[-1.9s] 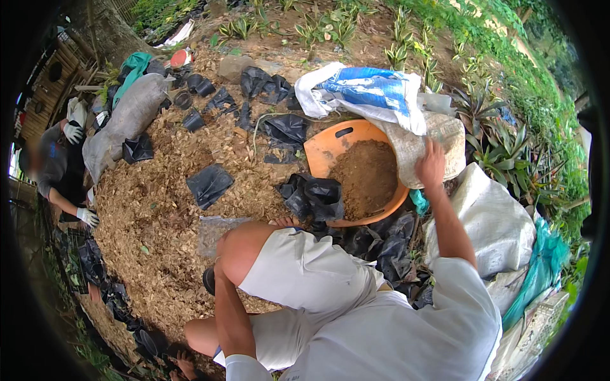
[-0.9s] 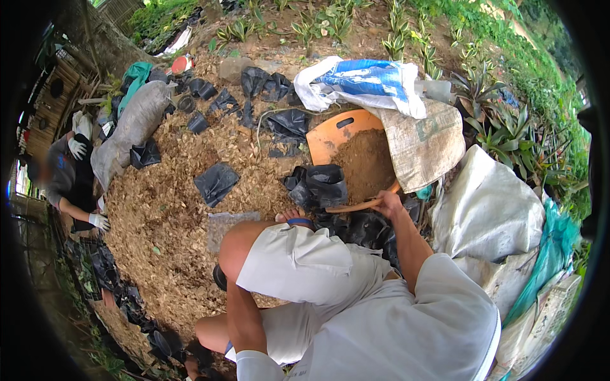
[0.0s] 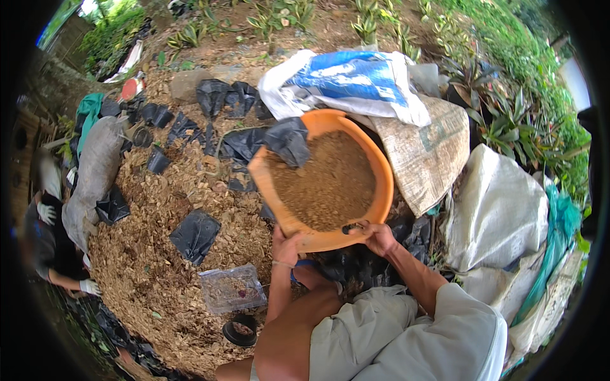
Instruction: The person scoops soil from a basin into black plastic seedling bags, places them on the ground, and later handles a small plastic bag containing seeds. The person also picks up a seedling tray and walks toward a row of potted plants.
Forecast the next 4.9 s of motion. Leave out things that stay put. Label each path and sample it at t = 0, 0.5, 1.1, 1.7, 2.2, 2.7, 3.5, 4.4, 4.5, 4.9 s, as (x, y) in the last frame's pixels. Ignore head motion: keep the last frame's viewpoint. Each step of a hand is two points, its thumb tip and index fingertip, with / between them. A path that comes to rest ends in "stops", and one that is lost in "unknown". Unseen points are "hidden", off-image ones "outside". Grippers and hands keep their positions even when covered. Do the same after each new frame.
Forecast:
orange basin of soil: (322, 181) (241, 190) (232, 202) stops
large dark plastic bag: (244, 144) (244, 144) (316, 126) (118, 289) outside outside stops
small black seedling bag: (288, 141) (206, 158) (205, 163) stops
clear plastic tray: (233, 289) (233, 289) (233, 289) (233, 289) (233, 289) (233, 289) (233, 289) (233, 289) (216, 290) (214, 294)
left hand: (302, 233)/(291, 219) (235, 243)/(222, 229) (224, 256)/(208, 252) (187, 302)/(174, 296) (202, 361)/(202, 357) (206, 349)/(207, 349) (235, 329)/(226, 330) (245, 300)/(234, 299) stops
right hand: (366, 232)/(352, 222) (283, 216)/(280, 214) (338, 126)/(343, 125) (129, 296)/(124, 289) outside outside (232, 261)/(232, 252) (243, 274)/(228, 271) (236, 274)/(224, 272) (220, 284)/(219, 281)

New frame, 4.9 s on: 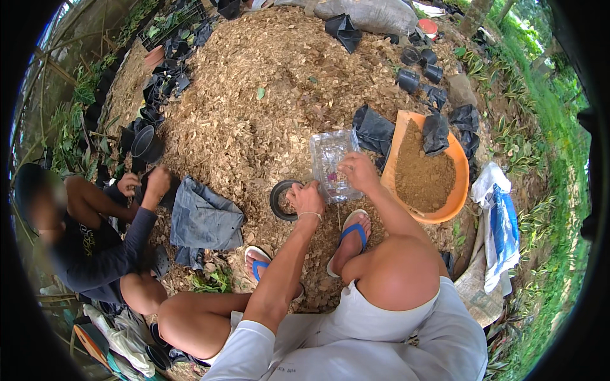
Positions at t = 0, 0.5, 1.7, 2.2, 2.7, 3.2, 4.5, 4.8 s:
clear plastic tray: (337, 166) (346, 165) (333, 167) (333, 167) (331, 168) (336, 156) (332, 150) (333, 152)
thin dry twig: (339, 173) (358, 167) (415, 130) (452, 194) (518, 213) hidden hidden hidden
small purple plant scrap: (333, 176) (333, 176) (333, 176) (333, 176) (333, 176) (333, 176) (327, 161) (332, 144)
left hand: (318, 194)/(317, 185) (326, 190)/(320, 185) (324, 197)/(320, 200) (324, 198)/(319, 199) (320, 198)/(316, 197) (327, 185)/(321, 187) (316, 177)/(314, 173) (315, 178)/(311, 168)
right hand: (342, 169)/(342, 167) (363, 158)/(361, 157) (419, 136)/(416, 133) (465, 191)/(464, 188) (529, 214)/(529, 212) (496, 301)/(504, 308) (333, 162)/(331, 163) (337, 148)/(336, 151)

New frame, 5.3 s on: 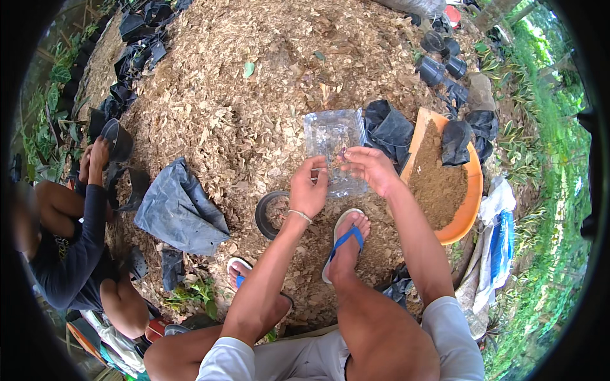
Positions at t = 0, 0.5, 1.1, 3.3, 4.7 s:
small purple plant scrap: (342, 152) (351, 153) (330, 236) (319, 226) (319, 226)
left hand: (324, 170)/(323, 160) (302, 168)/(304, 157) (264, 162)/(279, 155) (300, 161)/(315, 155) (305, 151)/(334, 134)
right hand: (349, 152)/(344, 153) (356, 154)/(352, 154) (334, 235)/(332, 237) (349, 168)/(346, 167) (339, 175)/(334, 166)

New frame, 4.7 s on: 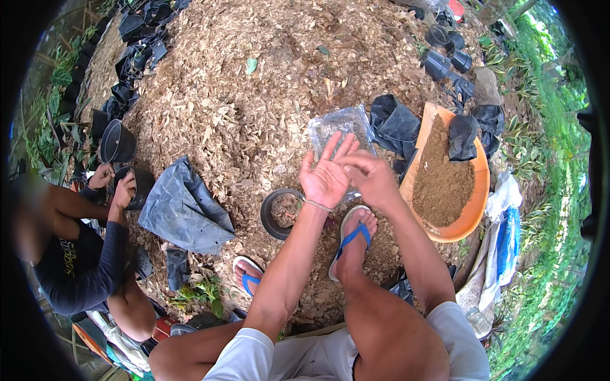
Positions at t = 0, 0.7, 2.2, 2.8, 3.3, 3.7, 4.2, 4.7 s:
left hand: (311, 148)/(340, 130) (296, 157)/(320, 140) (294, 140)/(325, 121) (303, 145)/(330, 126) (299, 150)/(321, 133) (299, 150)/(321, 133) unknown
right hand: (345, 172)/(340, 162) (350, 167)/(347, 166) (352, 166)/(350, 158) (341, 170)/(340, 165) (358, 173)/(354, 169) (350, 166)/(346, 165) stops

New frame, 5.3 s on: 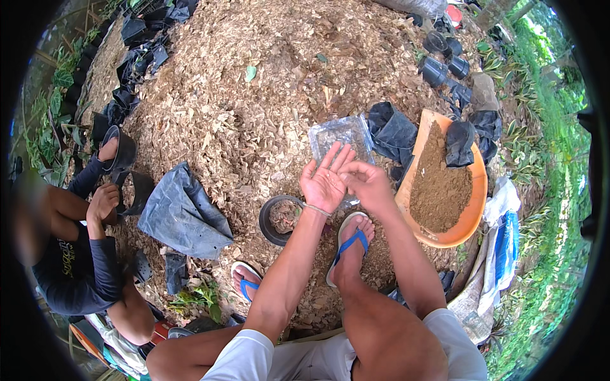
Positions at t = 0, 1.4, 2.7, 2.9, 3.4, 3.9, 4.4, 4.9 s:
handful of small seeds: (324, 185) (318, 183) stops
left hand: (315, 158)/(338, 143) (305, 161)/(324, 146) (298, 164)/(314, 147) (297, 163)/(314, 147) (304, 163)/(325, 147) unknown
right hand: (341, 180)/(339, 175) (354, 172)/(352, 172) (339, 167)/(338, 167) (337, 164)/(337, 166) (336, 172)/(333, 168) (352, 175)/(352, 173) (348, 177)/(344, 177) (344, 177)/(345, 173)

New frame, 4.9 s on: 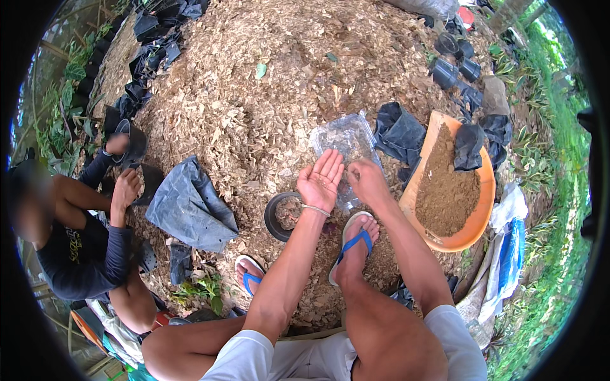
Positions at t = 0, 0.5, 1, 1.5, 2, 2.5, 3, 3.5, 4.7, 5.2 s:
handful of small seeds: (321, 184) (321, 183) (325, 184) (333, 184) (334, 185) (337, 188) (325, 179) stops
left hand: (310, 163)/(329, 149) (310, 164)/(329, 150) (317, 163)/(337, 150) (326, 163)/(349, 151) (329, 164)/(352, 153) (329, 163)/(353, 152) (316, 155)/(335, 142) (310, 159)/(331, 146) (313, 163)/(330, 149) (315, 163)/(331, 149)
right hand: (351, 176)/(352, 172) (350, 180)/(355, 176) (348, 183)/(348, 179) (344, 189)/(346, 183) (345, 191)/(341, 182) (366, 180)/(360, 175) (380, 185)/(374, 181) (359, 186)/(360, 185) (355, 180)/(355, 182) (359, 180)/(357, 181)

